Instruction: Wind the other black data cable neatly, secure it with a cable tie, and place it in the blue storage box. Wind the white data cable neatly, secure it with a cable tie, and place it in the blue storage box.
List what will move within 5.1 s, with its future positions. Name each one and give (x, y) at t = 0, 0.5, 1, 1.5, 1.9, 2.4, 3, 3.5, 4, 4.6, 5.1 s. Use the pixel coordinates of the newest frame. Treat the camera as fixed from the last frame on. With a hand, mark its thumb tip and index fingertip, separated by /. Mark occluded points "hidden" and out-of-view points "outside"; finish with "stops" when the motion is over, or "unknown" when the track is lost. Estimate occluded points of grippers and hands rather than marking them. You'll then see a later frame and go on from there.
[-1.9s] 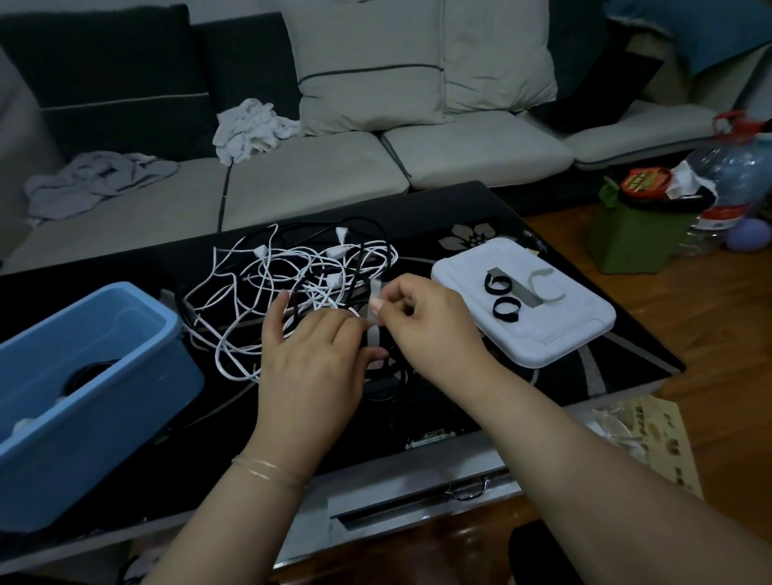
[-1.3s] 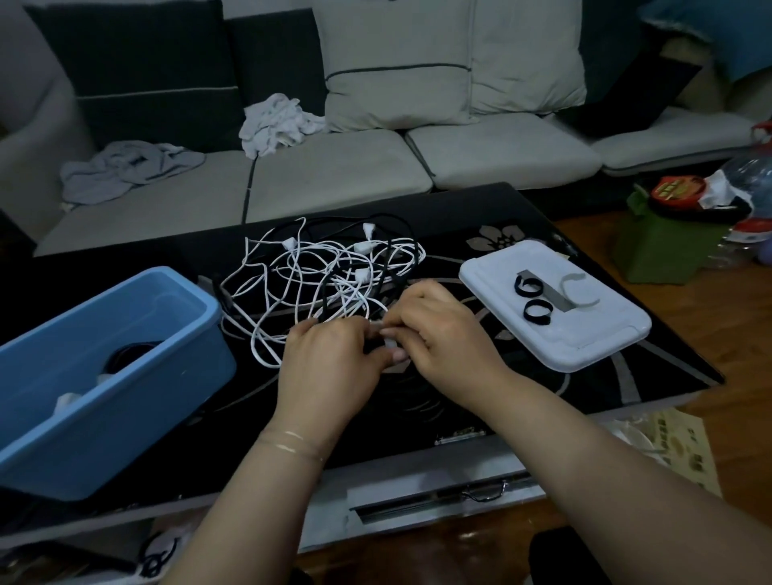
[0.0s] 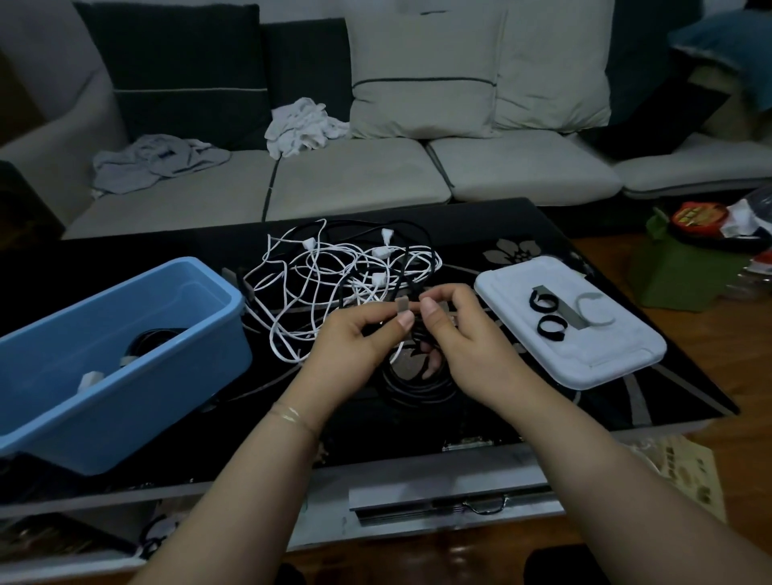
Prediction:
coiled black cable: (417, 368) (420, 373) (418, 377) (400, 393) (365, 356) (156, 299) (160, 328) stops
grey velcro cable tie: (403, 306) (407, 337) (408, 348) (385, 358) (349, 333) (254, 331) (154, 330) stops
white cable with plug: (320, 289) (320, 289) (320, 289) (320, 289) (320, 289) (320, 289) (320, 289) (343, 308) (383, 319) (392, 342) (407, 328)
left hand: (408, 315)/(421, 304) (398, 295)/(426, 314) (407, 317)/(401, 341) (397, 373)/(397, 364) (353, 336)/(355, 318) (160, 299)/(141, 294) (281, 274)/(273, 280) (314, 291)/(315, 296) (400, 331)/(379, 322) (372, 363)/(373, 348) (401, 331)/(391, 339)
right hand: (419, 301)/(419, 304) (420, 306)/(425, 304) (419, 307)/(422, 305) (393, 322)/(398, 314) (370, 309)/(381, 282) (364, 330)/(377, 314) (365, 350)/(371, 345) (375, 339)/(377, 339) (425, 298)/(401, 306) (524, 289)/(495, 293) (419, 330)/(414, 333)

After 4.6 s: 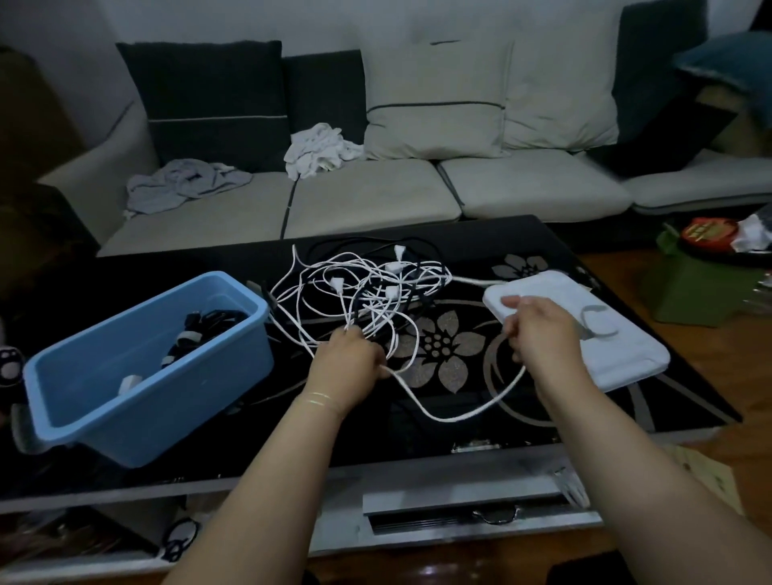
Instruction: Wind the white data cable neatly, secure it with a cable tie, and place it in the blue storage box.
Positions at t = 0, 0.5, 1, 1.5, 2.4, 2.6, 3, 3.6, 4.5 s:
white cable with plug: (404, 350) (421, 338) (391, 308) (427, 325) (334, 363) (348, 369) (380, 375) (381, 385) (341, 362)
left hand: (386, 369)/(387, 356) (413, 339)/(403, 346) (345, 287)/(357, 297) (391, 324)/(399, 355) (307, 283)/(336, 283) (356, 300)/(375, 308) (390, 330)/(406, 361) (396, 335)/(398, 374) (342, 301)/(367, 289)
right hand: (527, 300)/(500, 304) (429, 337)/(424, 341) (463, 313)/(440, 320) (514, 292)/(500, 293) (359, 390)/(373, 391) (352, 394)/(363, 393) (374, 361)/(393, 364) (402, 329)/(415, 338) (364, 377)/(380, 386)

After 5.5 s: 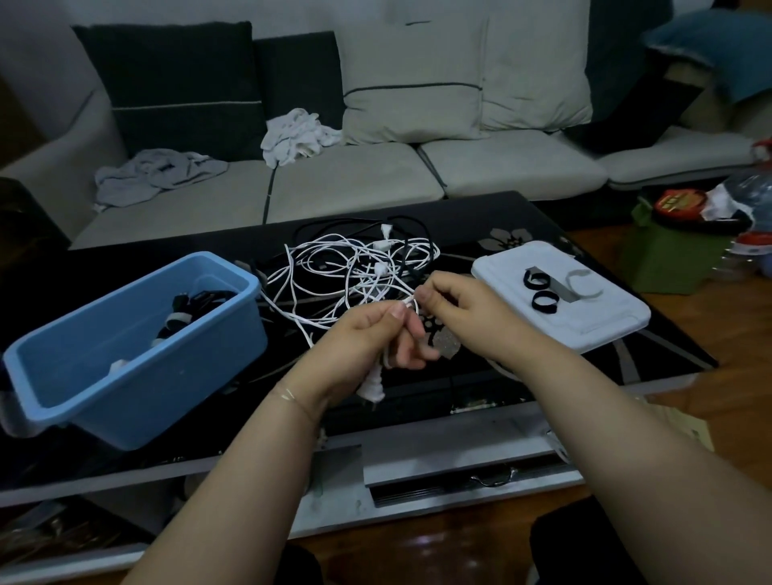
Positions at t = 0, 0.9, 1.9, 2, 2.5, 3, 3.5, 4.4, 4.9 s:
white cable with plug: (392, 332) (345, 316) (396, 335) (396, 335) (366, 325) (345, 316) (391, 319) (364, 356) (334, 319)
left hand: (407, 303)/(421, 335) (334, 266)/(352, 254) (408, 309)/(429, 340) (404, 300)/(428, 330) (368, 278)/(407, 288) (344, 277)/(374, 280) (394, 287)/(417, 342) (396, 312)/(428, 342) (337, 271)/(358, 257)
right hand: (411, 290)/(425, 313) (356, 355)/(367, 350) (405, 280)/(418, 291) (408, 275)/(416, 293) (383, 299)/(377, 318) (360, 349)/(378, 355) (385, 325)/(405, 326) (384, 303)/(394, 320) (362, 345)/(366, 337)

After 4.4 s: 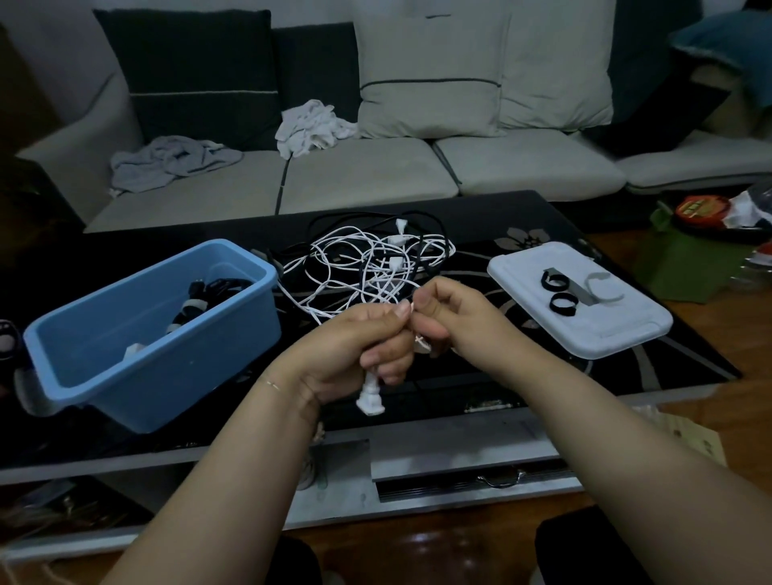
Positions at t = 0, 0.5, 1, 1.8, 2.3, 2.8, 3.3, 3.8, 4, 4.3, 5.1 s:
white cable with plug: (384, 350) (353, 312) (359, 287) (418, 314) (419, 321) (384, 322) (373, 310) (370, 288) (383, 299) (408, 325) (415, 320)
left hand: (419, 307)/(451, 338) (360, 262)/(379, 249) (374, 272)/(384, 260) (423, 298)/(452, 319) (440, 329)/(458, 332) (392, 269)/(432, 282) (367, 261)/(397, 263) (382, 275)/(389, 258) (395, 280)/(407, 291) (417, 281)/(407, 352) (422, 289)/(451, 323)
right hand: (406, 297)/(415, 315) (380, 338)/(384, 332) (377, 348)/(382, 352) (450, 259)/(452, 293) (444, 252)/(439, 288) (411, 293)/(393, 300) (389, 338)/(386, 348) (381, 348)/(403, 369) (389, 337)/(400, 364) (404, 313)/(435, 333) (425, 273)/(440, 306)

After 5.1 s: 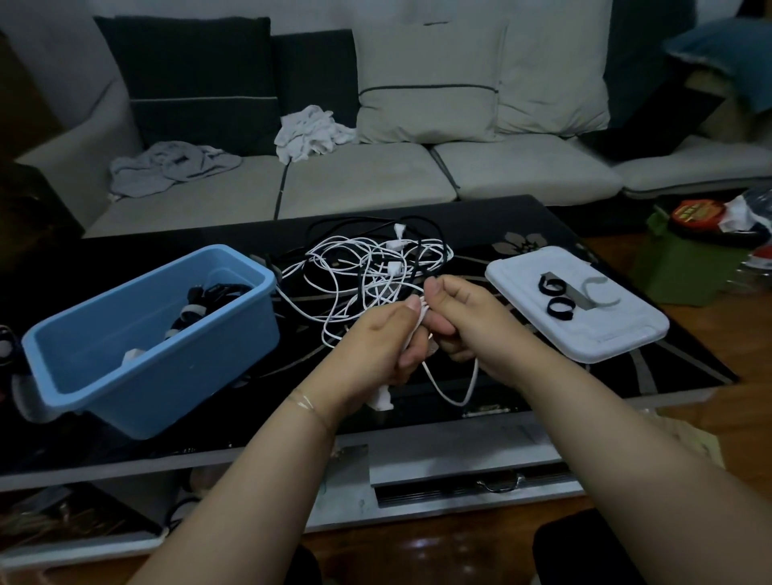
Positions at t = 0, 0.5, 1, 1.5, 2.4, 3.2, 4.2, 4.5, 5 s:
white cable with plug: (413, 326) (360, 308) (369, 319) (381, 298) (405, 316) (353, 305) (409, 318) (406, 325) (412, 308)
left hand: (419, 294)/(449, 328) (364, 269)/(404, 268) (361, 270)/(386, 265) (402, 285)/(407, 303) (431, 315)/(442, 331) (360, 268)/(371, 257) (440, 320)/(446, 329) (415, 284)/(450, 323) (429, 299)/(456, 313)
right hand: (423, 278)/(437, 311) (394, 321)/(402, 350) (381, 346)/(389, 358) (387, 340)/(401, 351) (419, 283)/(421, 305) (369, 346)/(380, 341) (434, 280)/(429, 290) (454, 255)/(448, 276) (432, 271)/(430, 295)

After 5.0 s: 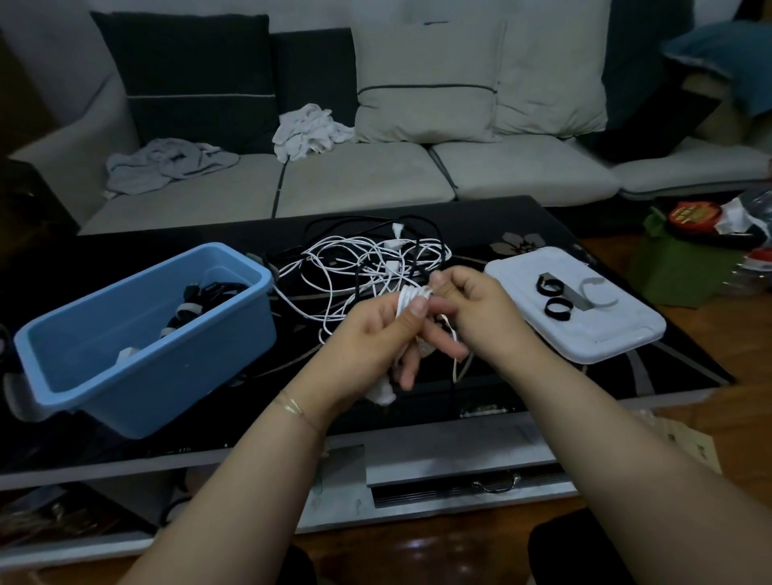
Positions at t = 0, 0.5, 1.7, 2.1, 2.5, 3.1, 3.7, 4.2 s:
white cable with plug: (410, 308) (362, 304) (408, 327) (409, 309) (356, 307) (353, 299) (402, 324) (411, 330)
left hand: (427, 298)/(454, 313) (381, 278)/(389, 254) (442, 350)/(432, 346) (420, 300)/(452, 320) (366, 269)/(395, 262) (364, 270)/(369, 252) (435, 319)/(422, 340) (443, 336)/(438, 349)
right hand: (430, 270)/(428, 295) (380, 337)/(372, 336) (411, 310)/(446, 316) (427, 276)/(437, 312) (390, 307)/(402, 339) (372, 348)/(387, 353) (406, 340)/(425, 338) (431, 283)/(465, 310)

